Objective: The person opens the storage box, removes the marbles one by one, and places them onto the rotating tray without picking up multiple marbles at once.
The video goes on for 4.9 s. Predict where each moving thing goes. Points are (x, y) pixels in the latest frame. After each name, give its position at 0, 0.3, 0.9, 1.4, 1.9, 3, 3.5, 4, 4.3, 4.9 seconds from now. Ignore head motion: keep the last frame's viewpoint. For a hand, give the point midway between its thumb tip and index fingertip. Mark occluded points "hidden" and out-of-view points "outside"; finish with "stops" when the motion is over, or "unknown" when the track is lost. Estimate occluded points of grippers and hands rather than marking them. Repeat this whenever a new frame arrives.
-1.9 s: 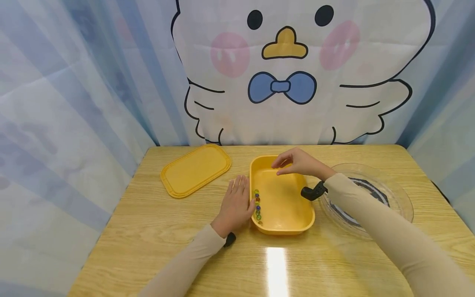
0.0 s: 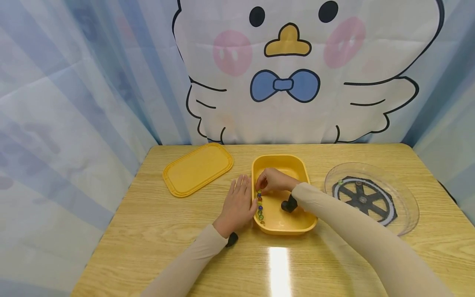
yellow-green glass marble: (259, 191) (259, 189) (263, 182) (281, 178) (314, 170) (351, 169) (349, 173) stops
right hand: (260, 192) (260, 189) (262, 184) (281, 180) (313, 171) (350, 168) (347, 172) stops

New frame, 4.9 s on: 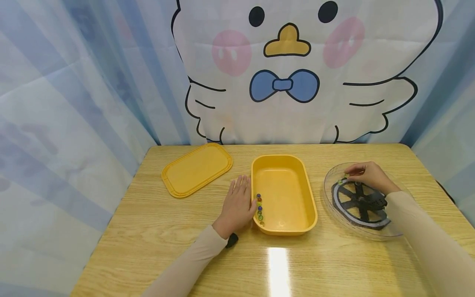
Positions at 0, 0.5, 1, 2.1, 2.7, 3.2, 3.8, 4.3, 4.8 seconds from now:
blue glass marble: (259, 196) (259, 196) (259, 196) (259, 196) (259, 196) (259, 195) (259, 195) (259, 188) (263, 179)
right hand: (346, 175) (350, 164) (328, 153) (262, 185) (260, 193) (260, 196) (260, 196) (260, 189) (264, 180)

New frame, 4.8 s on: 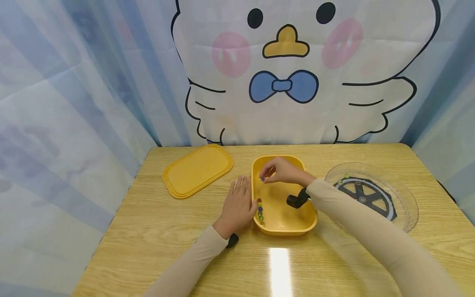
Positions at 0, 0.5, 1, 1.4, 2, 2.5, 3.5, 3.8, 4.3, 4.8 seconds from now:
blue glass marble: (263, 179) (281, 171) (307, 168) (330, 169) (356, 173) (368, 175) (369, 180) stops
right hand: (264, 180) (281, 173) (307, 170) (328, 170) (355, 174) (365, 175) (366, 182) stops

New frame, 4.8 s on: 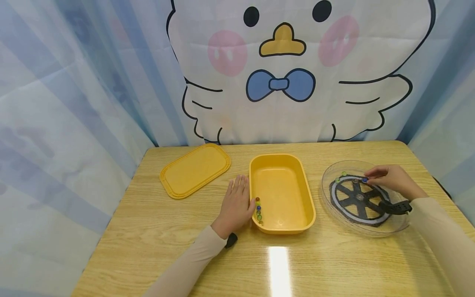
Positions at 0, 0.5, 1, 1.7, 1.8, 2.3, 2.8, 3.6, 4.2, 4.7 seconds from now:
red glass marble: (258, 199) (258, 199) (258, 199) (258, 199) (258, 199) (258, 199) (258, 199) (257, 199) (257, 192) (266, 178)
right hand: (364, 178) (362, 163) (321, 159) (269, 178) (266, 180) (259, 192) (259, 198) (259, 200) (258, 192) (267, 180)

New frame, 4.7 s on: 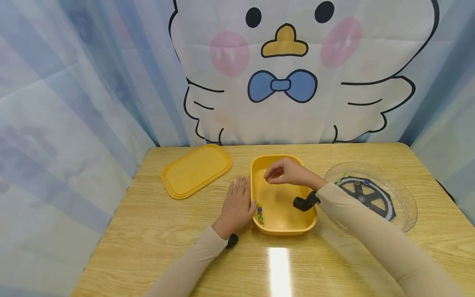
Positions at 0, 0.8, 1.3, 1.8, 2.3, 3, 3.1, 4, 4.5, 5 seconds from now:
red glass marble: (267, 179) (324, 172) (353, 173) (367, 178) (373, 183) (370, 190) (370, 190) (370, 194) stops
right hand: (269, 181) (324, 173) (351, 174) (365, 178) (370, 183) (368, 190) (368, 190) (372, 180) (335, 164) (283, 176)

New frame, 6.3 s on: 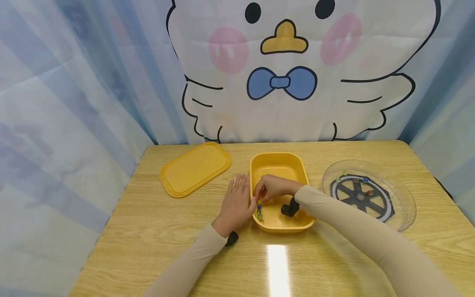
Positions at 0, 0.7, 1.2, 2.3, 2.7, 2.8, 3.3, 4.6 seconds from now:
yellow glass marble: (259, 202) (259, 202) (262, 196) (301, 182) (324, 182) (329, 183) (340, 188) (342, 196)
right hand: (259, 202) (260, 203) (262, 197) (300, 183) (322, 183) (327, 184) (338, 189) (342, 195)

